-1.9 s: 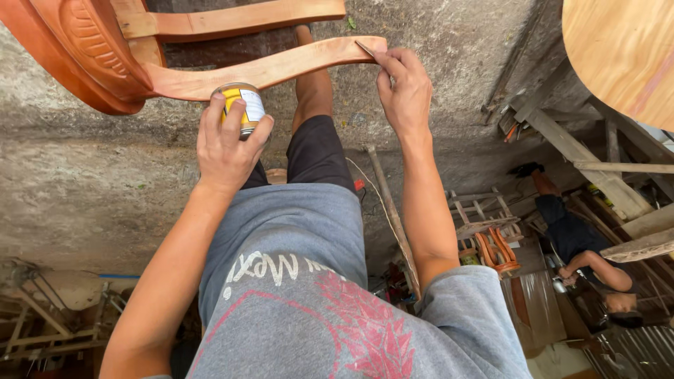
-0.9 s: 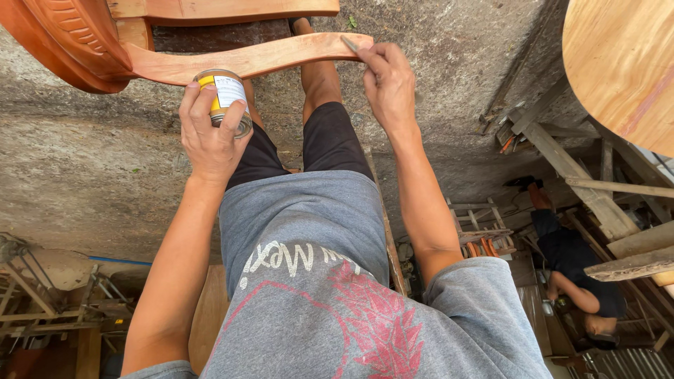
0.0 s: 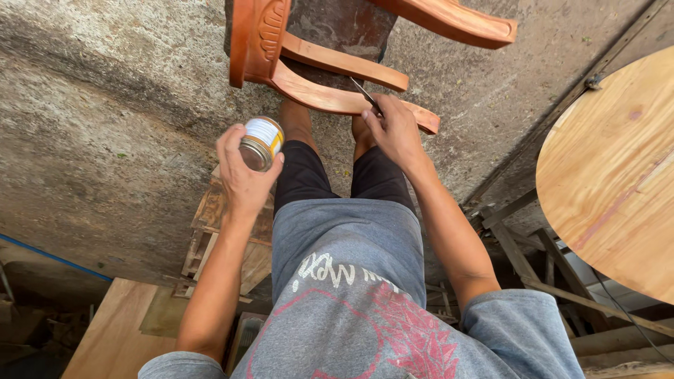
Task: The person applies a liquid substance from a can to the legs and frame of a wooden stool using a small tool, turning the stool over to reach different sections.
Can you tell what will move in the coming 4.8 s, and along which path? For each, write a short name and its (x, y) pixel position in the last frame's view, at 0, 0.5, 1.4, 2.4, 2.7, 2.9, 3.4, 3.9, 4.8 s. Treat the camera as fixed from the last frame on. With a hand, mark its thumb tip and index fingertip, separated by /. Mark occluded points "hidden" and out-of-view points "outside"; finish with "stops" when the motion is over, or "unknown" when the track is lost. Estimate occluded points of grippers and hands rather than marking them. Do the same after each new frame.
small tin can with yellow and white label: (261, 141) (208, 116) (192, 167) (291, 51) (293, 76) (298, 79) (300, 83) (299, 79) (301, 75)
round metal can lid: (254, 154) (200, 131) hidden (281, 66) (286, 95) (291, 98) (293, 103) (293, 99) (295, 95)
small pointed metal putty knife: (370, 100) (337, 119) (372, 104) (373, 90) (351, 76) (346, 63) (351, 57) (350, 56) (382, 38)
reddish carved wooden stool: (321, 37) (326, 33) (352, 22) (369, 25) stops
left hand: (279, 156)/(243, 127) (235, 128)/(179, 103) (202, 169)/(171, 156) (299, 93)/(293, 29) (307, 107)/(299, 59) (309, 111)/(304, 67) (304, 113)/(305, 71) (304, 112)/(305, 67) (304, 113)/(308, 63)
right hand: (364, 113)/(370, 97) (336, 131)/(345, 122) (364, 103)/(370, 100) (372, 102)/(375, 86) (353, 80)/(355, 62) (347, 74)/(347, 53) (340, 68)/(338, 40) (340, 67)/(336, 36) (364, 54)/(363, 32)

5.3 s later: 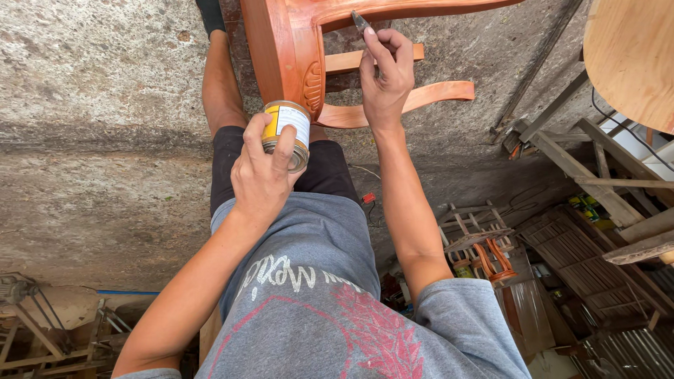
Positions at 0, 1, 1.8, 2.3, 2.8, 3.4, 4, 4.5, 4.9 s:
small pointed metal putty knife: (371, 40) (368, 43) (365, 58) (354, 53) (347, 48) (362, 49) (372, 51) (375, 53) (365, 58)
right hand: (367, 52)/(367, 31) (369, 60)/(367, 33) (368, 62)/(365, 47) (357, 62)/(352, 46) (348, 57)/(341, 41) (365, 55)/(357, 38) (366, 59)/(352, 42) (368, 60)/(353, 44) (361, 55)/(355, 41)

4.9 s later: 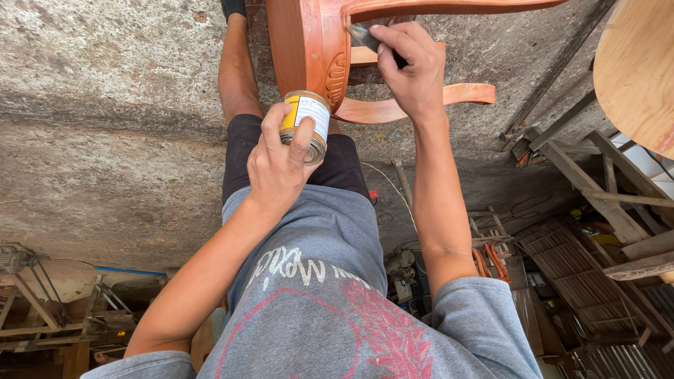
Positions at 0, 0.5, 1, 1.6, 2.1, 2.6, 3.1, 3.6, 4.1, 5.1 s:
small pointed metal putty knife: (385, 47) (383, 40) (391, 38) (367, 27) (395, 45) (383, 32) (373, 30) (370, 30) (393, 39) (374, 29)
right hand: (381, 44)/(375, 29) (372, 43)/(372, 17) (386, 37)/(382, 21) (368, 37)/(363, 16) (379, 52)/(369, 31) (370, 38)/(361, 18) (367, 37)/(362, 20) (367, 39)/(362, 22) (383, 47)/(370, 25) (371, 37)/(366, 19)

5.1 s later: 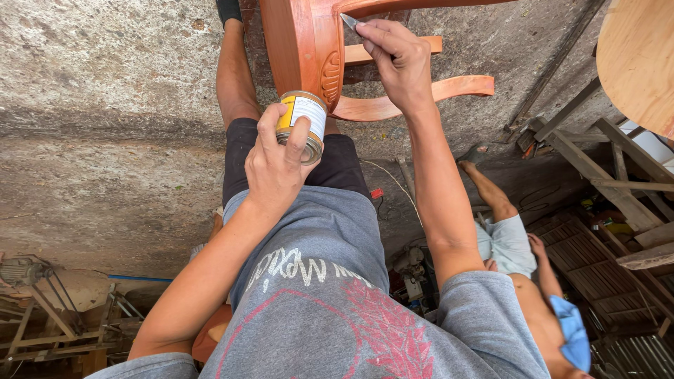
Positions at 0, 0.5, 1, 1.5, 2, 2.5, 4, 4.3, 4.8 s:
small tin can with yellow and white label: (301, 122) (303, 122) (304, 121) (302, 120) (300, 120) (300, 116) (300, 113) (305, 116) (324, 128)
round metal can lid: (299, 144) (300, 144) (301, 144) (300, 144) (298, 143) (298, 140) (287, 130) (291, 131) (308, 145)
small pointed metal putty knife: (369, 33) (392, 42) (389, 40) (371, 31) (378, 34) (362, 11) (397, 65) (405, 87) (389, 138)
reddish carved wooden stool: (355, 43) (355, 43) (355, 43) (355, 43) (355, 43) (355, 43) (371, 50) (383, 64) (423, 68)
left hand: (314, 146)/(304, 117) (316, 145)/(306, 116) (316, 146)/(308, 115) (316, 146)/(306, 115) (315, 144)/(304, 113) (314, 137)/(303, 110) (313, 142)/(289, 94) (314, 146)/(300, 96) (329, 162)/(325, 110)
right hand: (366, 40)/(360, 23) (381, 45)/(375, 29) (380, 48)/(366, 28) (371, 38)/(364, 24) (381, 39)/(375, 24) (385, 29)/(368, 13) (416, 21)/(390, 30) (415, 47)/(400, 55) (421, 116)/(401, 107)

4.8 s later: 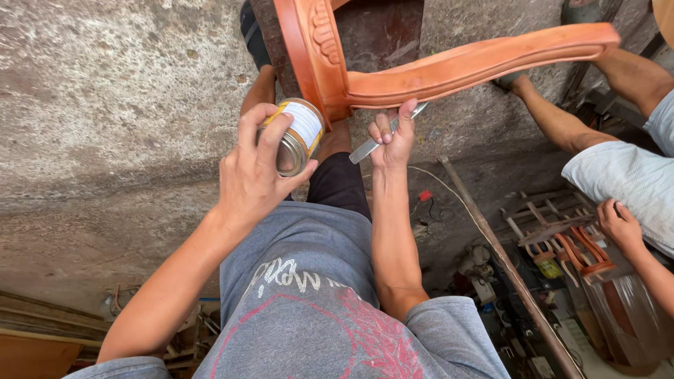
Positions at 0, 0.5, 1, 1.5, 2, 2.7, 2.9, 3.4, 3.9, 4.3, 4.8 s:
small tin can with yellow and white label: (295, 133) (305, 126) (290, 116) (324, 151) (328, 154) (316, 127) (328, 107) (330, 96) (337, 91) (348, 76) (338, 80)
round metal can lid: (282, 151) (299, 142) (283, 132) (312, 172) (311, 199) (293, 148) (306, 130) (313, 119) (316, 110) (335, 101) (325, 107)
small pointed metal putty knife: (390, 132) (372, 146) (421, 161) (361, 138) (363, 134) (427, 122) (405, 138) (350, 103) (430, 122) (472, 79) (472, 79)
reddish carved wooden stool: (374, 53) (364, 54) (332, 26) stops
left hand: (312, 164)/(286, 114) (321, 154)/(308, 109) (308, 142)/(274, 101) (340, 180)/(303, 156) (345, 211)/(302, 180) (326, 150)/(304, 103) (339, 133)/(317, 83) (340, 124)/(319, 73) (338, 125)/(322, 67) (360, 98)/(332, 59) (353, 104)/(324, 65)
right hand: (418, 103)/(397, 98) (398, 118)/(381, 102) (420, 150)/(434, 140) (352, 154)/(324, 123) (360, 144)/(327, 132) (418, 136)/(434, 109) (414, 154)/(421, 132) (368, 120)/(358, 94) (427, 130)/(433, 116) (477, 85)/(474, 74) (472, 82)/(471, 72)

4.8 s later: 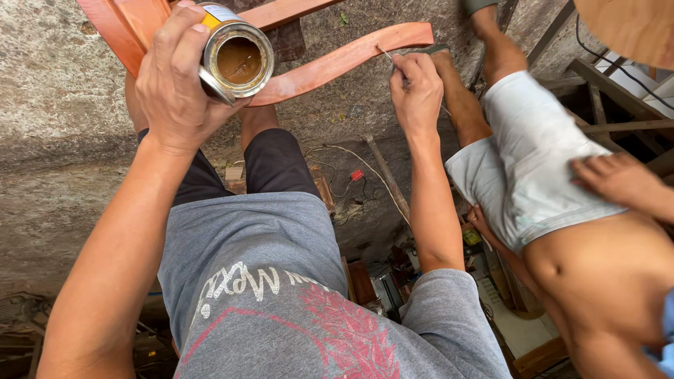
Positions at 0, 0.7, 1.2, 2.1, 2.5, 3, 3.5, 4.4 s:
small tin can with yellow and white label: (231, 54) (231, 55) (231, 55) (217, 54) (215, 51) (216, 51) (225, 67) (202, 147)
round metal can lid: (216, 87) (217, 88) (216, 87) (205, 88) (202, 85) (202, 86) (204, 99) (191, 154)
small pointed metal putty knife: (398, 66) (392, 63) (389, 64) (404, 47) (414, 52) (402, 40) (372, 91) (268, 124)
left hand: (258, 86)/(202, 31) (253, 90)/(200, 35) (259, 87)/(198, 34) (253, 80)/(187, 30) (247, 80)/(182, 27) (251, 80)/(182, 30) (262, 101)/(188, 41) (237, 166)/(197, 118)
right hand: (398, 70)/(397, 59) (394, 71)/(393, 58) (392, 71)/(388, 57) (409, 51)/(403, 35) (409, 53)/(405, 35) (407, 49)/(400, 33) (374, 73)/(374, 62) (267, 113)/(266, 101)

